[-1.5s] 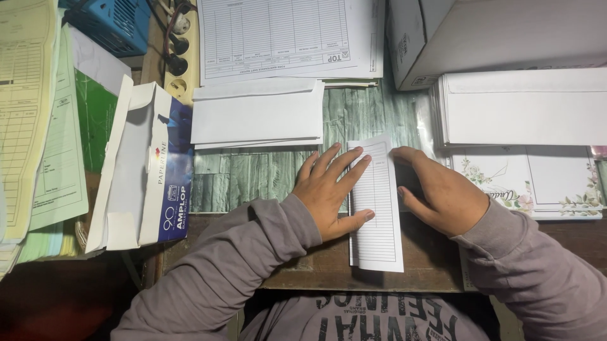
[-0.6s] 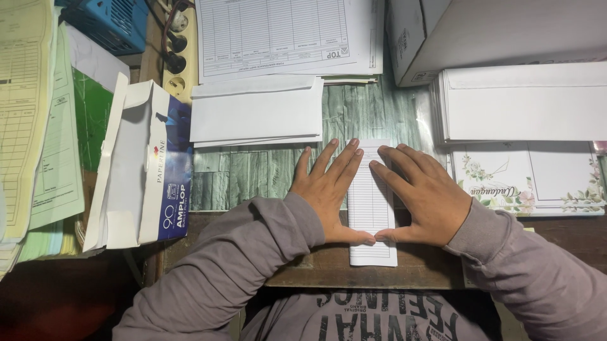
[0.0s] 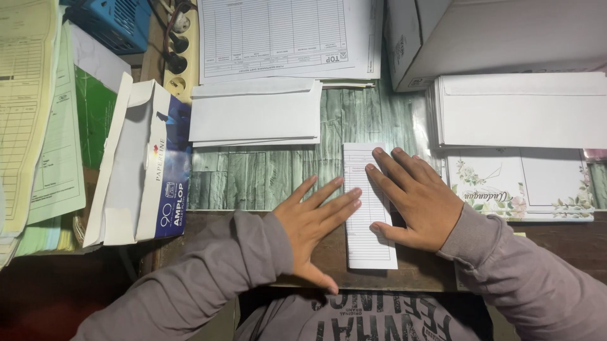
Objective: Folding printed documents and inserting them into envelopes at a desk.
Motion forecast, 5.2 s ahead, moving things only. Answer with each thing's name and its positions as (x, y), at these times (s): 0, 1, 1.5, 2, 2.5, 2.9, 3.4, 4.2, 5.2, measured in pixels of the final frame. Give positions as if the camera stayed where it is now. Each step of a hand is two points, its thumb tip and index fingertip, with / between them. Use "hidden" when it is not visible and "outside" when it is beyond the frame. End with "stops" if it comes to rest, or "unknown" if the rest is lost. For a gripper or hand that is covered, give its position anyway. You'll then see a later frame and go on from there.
folded printed form: (370, 206) (369, 206) (368, 207) (365, 198) (365, 197) (337, 253) stops
white envelope: (524, 111) (524, 111) (524, 111) (525, 111) (477, 111) (364, 160) (363, 176) stops
left hand: (334, 296)/(361, 201) (329, 316)/(363, 228) (358, 215)/(364, 203) (373, 206)/(379, 201) (365, 206)/(375, 198) (370, 199)/(361, 194) (370, 178)/(364, 166) (330, 160)/(327, 121) (354, 184)/(318, 101)
right hand: (372, 228)/(368, 166) (377, 225)/(369, 167) (383, 215)/(370, 164) (525, 158)/(515, 130) (532, 132)/(528, 131) (353, 205)/(369, 191) (377, 189)/(383, 118) (377, 181)/(369, 163) (382, 181)/(376, 166)

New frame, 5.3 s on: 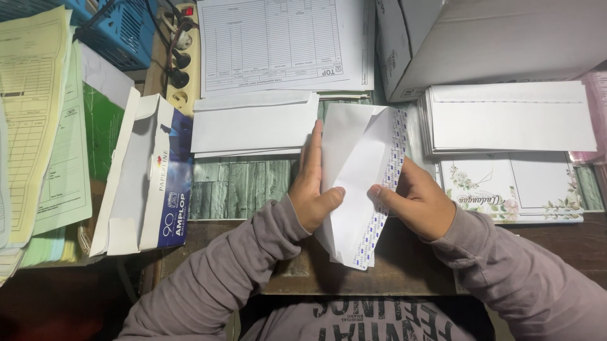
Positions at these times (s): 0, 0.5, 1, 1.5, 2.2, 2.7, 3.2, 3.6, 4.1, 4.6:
folded printed form: (335, 259) (335, 259) hidden hidden (360, 219) (361, 221) (374, 203) (399, 170) (358, 144) (372, 166)
white envelope: (360, 184) (361, 186) (360, 195) (361, 198) (335, 174) (332, 174) (331, 171) (300, 157) (293, 161) (322, 175)
left hand: (347, 191)/(319, 116) (352, 199)/(326, 128) (352, 185)/(339, 130) (364, 227)/(346, 138) (339, 179)/(311, 118) (339, 177)/(314, 117) (338, 175)/(308, 110) (314, 159)/(311, 124) (311, 172)/(313, 126) (341, 185)/(329, 131)
right hand: (374, 187)/(370, 164) (379, 185)/(369, 187) (369, 248)/(334, 222) (362, 255)/(358, 227) (367, 182)/(376, 150) (363, 226)/(362, 152) (385, 179)/(392, 131) (417, 182)/(435, 174) (390, 198)/(372, 194) (402, 152)/(409, 147)

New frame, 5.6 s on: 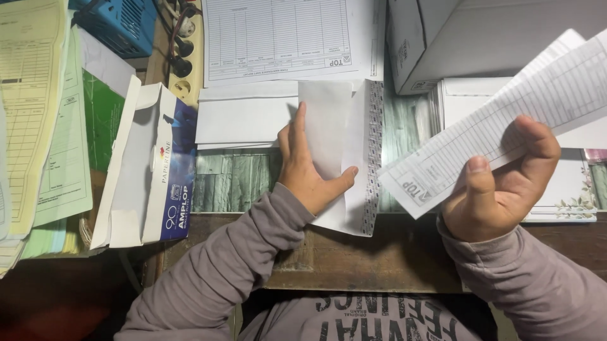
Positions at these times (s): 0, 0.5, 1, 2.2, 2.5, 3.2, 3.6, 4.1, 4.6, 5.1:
folded printed form: (498, 125) (405, 142) (393, 156) (392, 147) (392, 119) hidden hidden hidden hidden hidden
white envelope: (337, 156) (331, 146) (330, 148) (359, 163) (359, 159) (359, 163) (350, 151) (356, 161) (351, 200) (266, 117)
left hand: (354, 174)/(302, 105) (344, 167)/(293, 102) (352, 170)/(293, 102) (340, 158)/(320, 111) (337, 156)/(320, 113) (357, 170)/(324, 113) (343, 158)/(316, 120) (349, 168)/(292, 111) (339, 240)/(387, 175) (295, 153)/(286, 102)
right hand: (480, 164)/(522, 126) (391, 180)/(417, 115) (384, 183)/(400, 134) (387, 176)/(381, 127) (392, 169)/(403, 134) (385, 179)/(382, 143) (402, 154)/(403, 144) (384, 172)/(380, 149) (385, 192)/(373, 160) (398, 154)/(380, 132)

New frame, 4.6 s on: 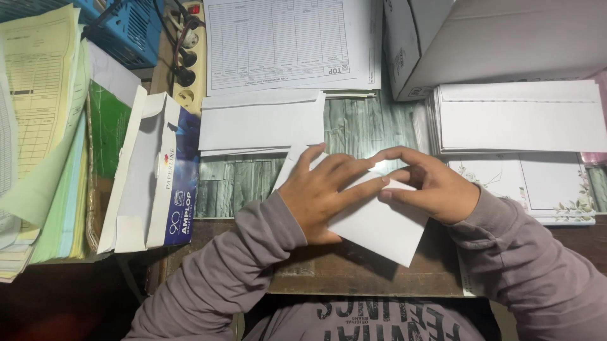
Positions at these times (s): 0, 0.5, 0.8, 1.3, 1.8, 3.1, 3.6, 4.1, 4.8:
white envelope: (351, 204) (267, 123) stops
printed form sheet: (280, 41) (280, 41) (280, 41) (280, 41) (279, 39) (258, 66) (339, 132) (367, 217) (357, 219)
left hand: (340, 243)/(386, 178) (296, 158)/(286, 109) (279, 152)/(291, 115) (310, 166)/(292, 113) (310, 163)/(292, 115) (311, 152)/(288, 114) (272, 174)/(291, 170) (290, 179)/(293, 145) (350, 251)/(354, 208)
right hand: (385, 196)/(373, 165) (397, 158)/(379, 137) (386, 166)/(368, 149) (346, 91)/(331, 66) (341, 91)/(334, 89) (339, 68)/(334, 67) (412, 178)/(390, 164) (448, 166)/(442, 127) (414, 187)/(431, 122)

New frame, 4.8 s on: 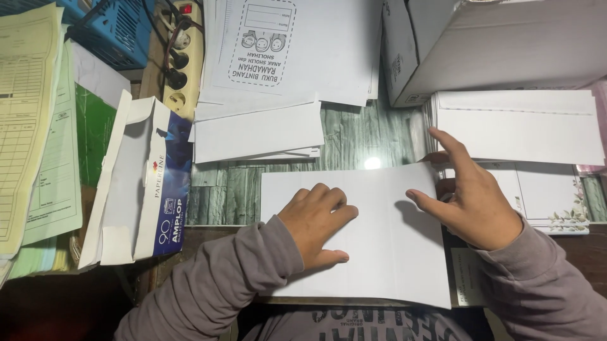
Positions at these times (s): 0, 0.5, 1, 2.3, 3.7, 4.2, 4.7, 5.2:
printed form sheet: (355, 235) (342, 223) (328, 219) (323, 223) (334, 225) (366, 212) (368, 230) (340, 227)
left hand: (346, 259)/(350, 216) (346, 242)/(350, 201) (331, 241)/(344, 207) (362, 246)/(348, 176) (367, 241)/(355, 152) (206, 189)/(272, 178) (355, 259)/(369, 208) (356, 238)/(353, 197)
right hand: (411, 196)/(429, 131) (412, 209)/(399, 191) (381, 232)/(368, 192) (375, 318)/(371, 237) (373, 218)/(361, 200) (428, 233)/(422, 226) (420, 234)/(415, 229) (382, 241)/(367, 219)

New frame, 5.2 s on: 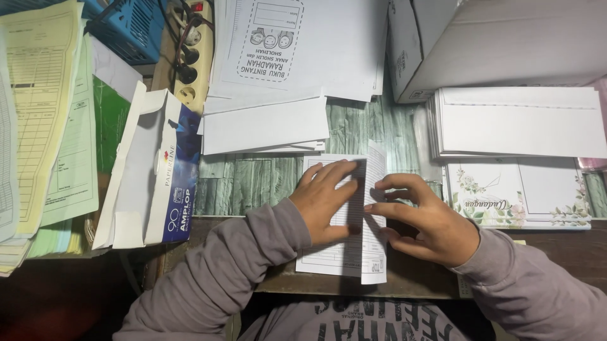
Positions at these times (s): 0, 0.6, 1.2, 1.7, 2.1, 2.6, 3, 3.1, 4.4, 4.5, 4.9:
printed form sheet: (343, 216) (343, 215) (342, 214) (345, 215) (370, 212) (357, 197) (352, 212) (352, 211) (366, 215) stops
left hand: (359, 229)/(357, 190) (358, 244)/(361, 172) (347, 275)/(358, 168) (350, 275)/(362, 166) (367, 266)/(365, 154) (314, 133)/(332, 141) (338, 193)/(321, 179) (340, 191)/(324, 180) (359, 282)/(366, 171) (359, 281)/(367, 170) (369, 264)/(371, 178)
right hand: (385, 232)/(370, 209) (370, 234)/(361, 215) (379, 295)/(351, 205) (371, 221)/(380, 155) (390, 205)/(378, 174) (389, 219)/(393, 218) (387, 229)/(378, 210) (381, 226)/(376, 203) (371, 221)/(367, 172) (372, 214)/(371, 163) (408, 183)/(407, 165)

